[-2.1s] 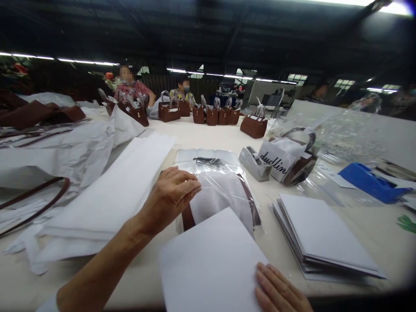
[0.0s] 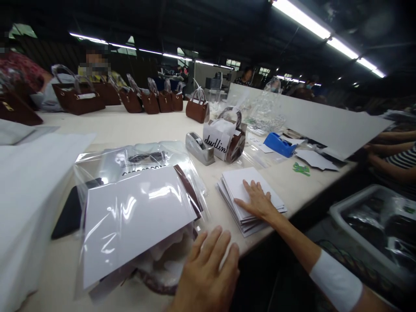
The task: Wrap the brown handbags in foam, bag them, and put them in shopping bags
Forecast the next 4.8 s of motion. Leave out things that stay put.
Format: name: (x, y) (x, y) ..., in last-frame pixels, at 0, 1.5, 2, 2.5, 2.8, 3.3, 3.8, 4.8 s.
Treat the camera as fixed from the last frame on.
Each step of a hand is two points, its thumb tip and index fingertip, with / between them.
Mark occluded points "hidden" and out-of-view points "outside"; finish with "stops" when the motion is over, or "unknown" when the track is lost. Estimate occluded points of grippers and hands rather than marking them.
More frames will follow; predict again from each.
foam-wrapped brown handbag: (146, 230) (148, 238) (146, 215) (151, 203) (148, 206) (126, 218) (122, 217) (120, 216)
clear plastic bag: (140, 221) (140, 221) (140, 221) (140, 221) (140, 221) (135, 198) (130, 196) (128, 194)
white-faced cardboard sheet: (136, 218) (136, 218) (136, 218) (136, 218) (136, 218) (124, 181) (120, 183) (115, 184)
white-faced cardboard sheet: (252, 191) hidden (277, 205) (247, 197) stops
left hand: (232, 267)/(238, 250) (175, 287)/(180, 280) (166, 261)/(163, 260) (165, 251)/(161, 248) (161, 253)/(161, 250) (107, 271)/(89, 248) (58, 249)/(47, 239) (74, 242)/(86, 235)

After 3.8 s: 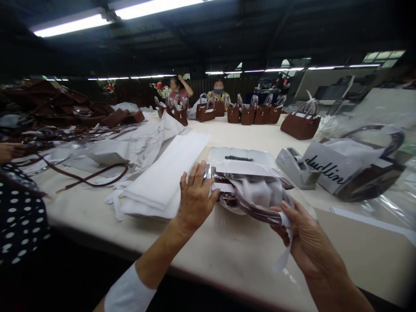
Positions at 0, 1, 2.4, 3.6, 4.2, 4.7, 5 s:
foam-wrapped brown handbag: (250, 191) (249, 189) (249, 181) (252, 181) (247, 183) (246, 184) (246, 180)
clear plastic bag: (247, 180) (244, 178) (253, 178) (254, 188) (248, 190) stops
white-faced cardboard sheet: (370, 256) (370, 256) (370, 256) (250, 275) (235, 217) (230, 214) (228, 207)
left hand: (219, 190)/(215, 182) (223, 191)/(226, 190) (247, 195)/(246, 197) (257, 182)/(246, 181) (256, 186)/(245, 186) (247, 190)/(239, 189) (247, 185)/(242, 185)
right hand: (279, 203)/(281, 196) (274, 203)/(276, 197) (287, 206)/(276, 201) outside/(231, 278) (232, 221)/(225, 210) (245, 243)/(240, 240) (249, 227)/(244, 225)

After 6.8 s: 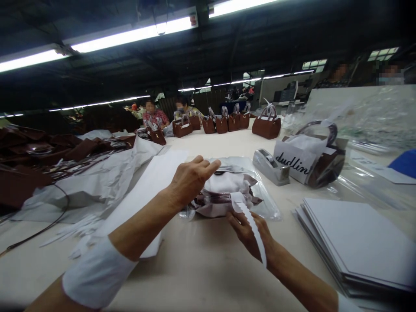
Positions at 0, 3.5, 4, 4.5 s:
foam-wrapped brown handbag: (222, 192) outside (230, 268) (232, 249)
clear plastic bag: (222, 189) outside (234, 259) (233, 243)
white-faced cardboard sheet: hidden hidden (226, 311) (225, 290)
white-faced cardboard sheet: hidden hidden (201, 218) (217, 202)
left hand: (206, 173)/(217, 165) (212, 297)/(234, 265) (196, 206)/(189, 212) (201, 197)/(207, 204)

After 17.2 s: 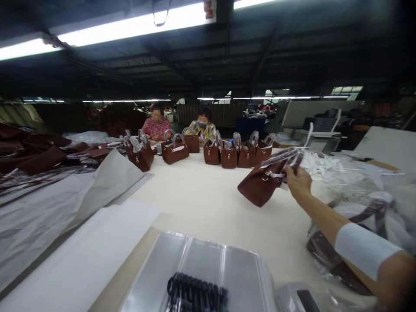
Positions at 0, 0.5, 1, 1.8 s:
brown handbag with wrapped handles: (263, 182) outside hidden hidden
right hand: (285, 166)/(286, 170) outside unknown

